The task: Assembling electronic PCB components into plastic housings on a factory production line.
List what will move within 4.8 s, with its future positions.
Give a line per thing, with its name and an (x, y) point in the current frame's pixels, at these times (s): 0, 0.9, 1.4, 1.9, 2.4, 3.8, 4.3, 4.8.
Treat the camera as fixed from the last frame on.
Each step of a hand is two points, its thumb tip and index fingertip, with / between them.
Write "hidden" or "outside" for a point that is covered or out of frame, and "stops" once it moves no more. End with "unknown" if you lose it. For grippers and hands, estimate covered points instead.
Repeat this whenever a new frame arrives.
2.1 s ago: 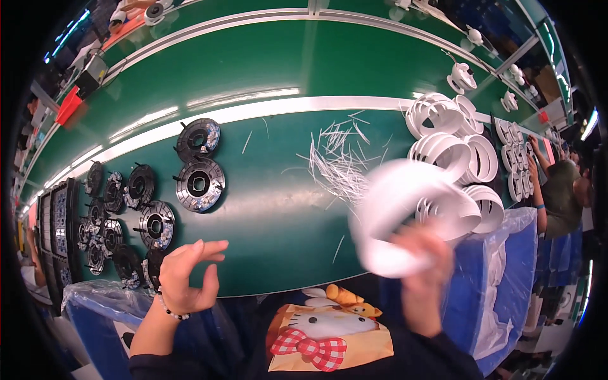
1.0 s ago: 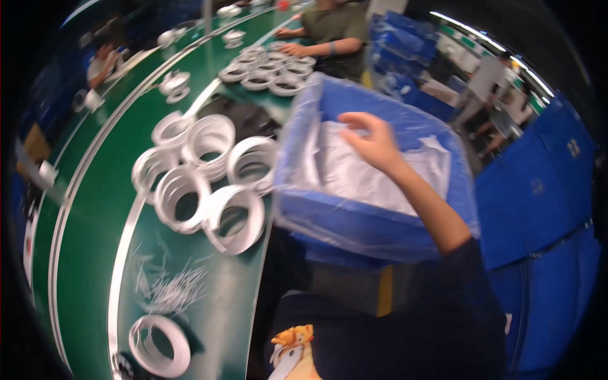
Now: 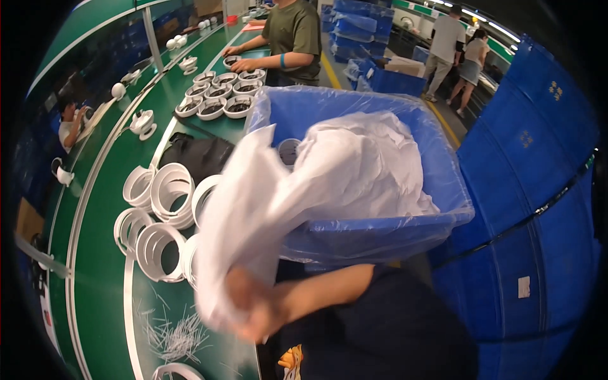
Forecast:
white packing paper sheet: (299, 185) (209, 267) (120, 199) (227, 292) (235, 311) (288, 276) (549, 109) (474, 121)
left hand: outside outside outside/(166, 336) (168, 379)/(114, 285) (286, 340)/(237, 275) (305, 373)/(190, 296) (284, 288)/(231, 240) (233, 308)/(170, 270)
right hand: (226, 314)/(228, 313) (295, 203)/(264, 178) outside/(375, 275) (314, 373)/(333, 298) (290, 343)/(277, 331) (375, 307)/(414, 279) (521, 89)/(551, 96) (564, 158)/(559, 139)

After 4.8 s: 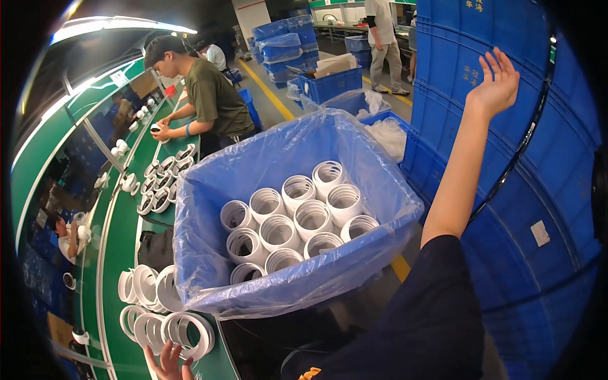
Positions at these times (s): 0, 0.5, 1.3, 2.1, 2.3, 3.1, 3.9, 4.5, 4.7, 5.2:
left hand: (184, 364)/(145, 344) outside unknown
right hand: (517, 74)/(499, 54) (293, 292)/(289, 273) outside outside outside outside outside outside outside outside

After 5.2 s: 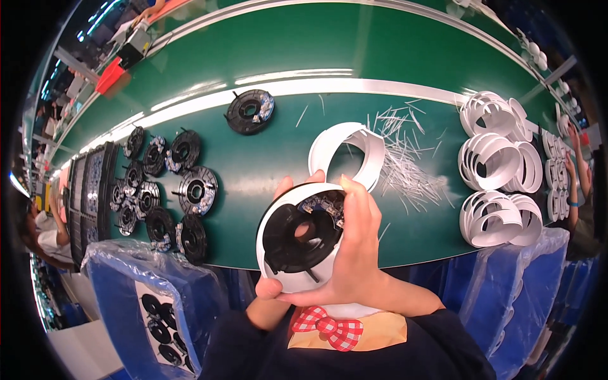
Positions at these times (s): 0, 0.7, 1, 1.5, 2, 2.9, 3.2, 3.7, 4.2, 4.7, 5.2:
black disc with circuit board: (303, 231) (365, 163) (376, 151) (385, 176) (388, 185) (386, 185) (401, 158) (400, 148) (394, 150) (400, 141) (389, 147)
white plastic housing ring: (303, 237) (348, 178) (370, 189) (371, 193) (377, 196) (378, 191) (386, 166) (389, 158) (383, 159) (391, 150) (382, 155)
left hand: (295, 286)/(285, 176) (341, 213)/(339, 125) (372, 231)/(374, 143) (339, 188)/(344, 143) (333, 179)/(350, 156) (341, 155)/(348, 140) (336, 143)/(338, 117) (345, 128)/(349, 107) (343, 117)/(351, 99) (356, 112)/(353, 124) (337, 119)/(323, 152)
right hand: (285, 283)/(342, 185) (318, 240)/(411, 133) (322, 231)/(426, 145) (416, 176)/(409, 136) (428, 159)/(396, 151) (416, 155)/(396, 150) (419, 141)/(408, 129) (407, 166)/(391, 149) (397, 203)/(392, 169) (398, 202)/(402, 164) (388, 207)/(412, 140)

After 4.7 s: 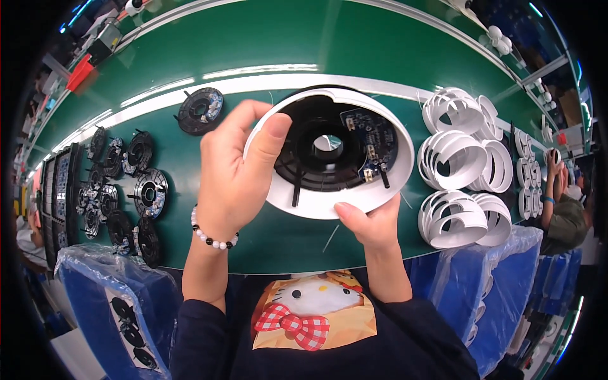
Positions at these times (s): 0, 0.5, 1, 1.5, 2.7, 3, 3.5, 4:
black disc with circuit board: (328, 144) (313, 152) (311, 168) (206, 208) outside (287, 24) (295, 33) (295, 33)
white plastic housing ring: (328, 152) (311, 158) (312, 175) (206, 214) outside (287, 25) (295, 33) (295, 33)
black disc with circuit board: (200, 110) (200, 110) (200, 110) (200, 110) (200, 110) (200, 110) (197, 108) (170, 141)
white plastic housing ring: hidden hidden hidden hidden hidden hidden (274, 238) (238, 247)
left hand: (279, 113)/(283, 125) (270, 120)/(260, 154) (239, 148)/(279, 135) (157, 205)/(202, 164) (189, 34)/(217, 25) (261, 32)/(273, 34) (202, 97)/(196, 81) (173, 143)/(166, 132)
right hand: (337, 208)/(343, 166) (327, 212)/(359, 139) (352, 124)/(332, 123) (208, 190)/(216, 114) (287, 174)/(307, 113) (331, 155)/(343, 142) (316, 202)/(319, 199) (242, 266)/(227, 209)

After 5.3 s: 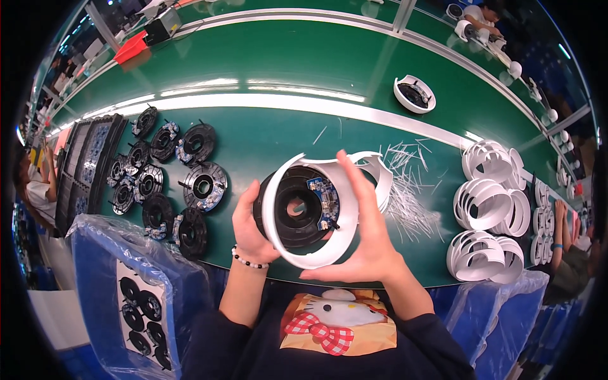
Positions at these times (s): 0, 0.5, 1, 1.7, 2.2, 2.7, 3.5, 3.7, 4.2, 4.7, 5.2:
black disc with circuit board: (296, 206) (306, 212) (313, 204) (338, 157) (339, 159) (355, 68) (467, 111) stops
white plastic housing ring: (310, 212) (308, 216) (308, 211) (331, 152) (337, 157) (355, 69) (467, 111) stops
black disc with circuit board: (197, 143) (197, 143) (197, 143) (197, 143) (197, 143) (197, 143) (200, 143) (207, 110) (235, 144) (302, 197) (316, 221)
white plastic housing ring: hidden hidden hidden hidden hidden hidden (343, 269) (313, 265) (298, 261) (345, 198) (313, 224)
left hand: (247, 181)/(293, 170) (253, 185)/(305, 166) (255, 197)/(303, 166) (281, 131)/(328, 122) (300, 121)/(343, 122) (316, 62)/(324, 68) (200, 135)/(198, 118) (205, 109)/(197, 100) (227, 154)/(220, 138) (306, 226)/(294, 189) (257, 201)/(299, 176)
right hand: (307, 268)/(347, 162) (315, 259)/(338, 173) (315, 253)/(350, 154) (351, 202)/(351, 175) (370, 190)/(374, 164) (380, 184)/(385, 174) (380, 231)/(383, 225) (335, 242)/(337, 241) (297, 293)/(293, 228) (321, 262)/(382, 161) (304, 274)/(339, 186)

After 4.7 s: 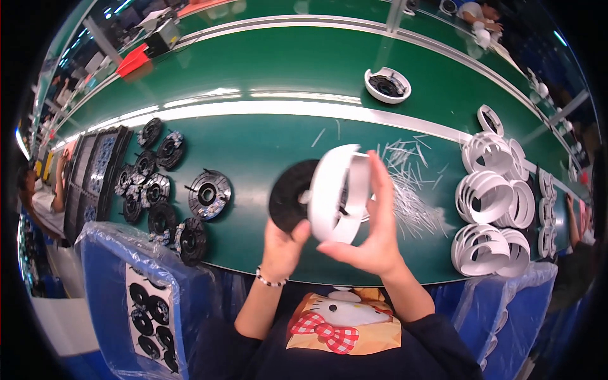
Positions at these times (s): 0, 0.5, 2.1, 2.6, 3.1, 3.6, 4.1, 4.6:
black disc with circuit board: (299, 197) (311, 218) (314, 217) (319, 107) (329, 84) stops
white plastic housing ring: (340, 196) (311, 222) (312, 221) (318, 105) (329, 84) stops
black disc with circuit board: (209, 195) (209, 195) (209, 195) (209, 195) (209, 195) (218, 201) (238, 178) (269, 197)
white plastic housing ring: hidden hidden hidden hidden hidden (301, 261) (289, 252) (320, 207)
left hand: (306, 225)/(294, 190) (259, 203)/(298, 178) (269, 214)/(313, 180) (279, 88)/(298, 83) (301, 90)/(280, 79) (216, 184)/(205, 166) (214, 178)/(214, 173) (239, 193)/(239, 182)
right hand: (319, 257)/(374, 159) (304, 270)/(334, 184) (312, 258)/(332, 177) (341, 219)/(373, 170) (390, 180)/(392, 176) (333, 245)/(325, 224) (285, 284)/(280, 222) (314, 253)/(355, 159)

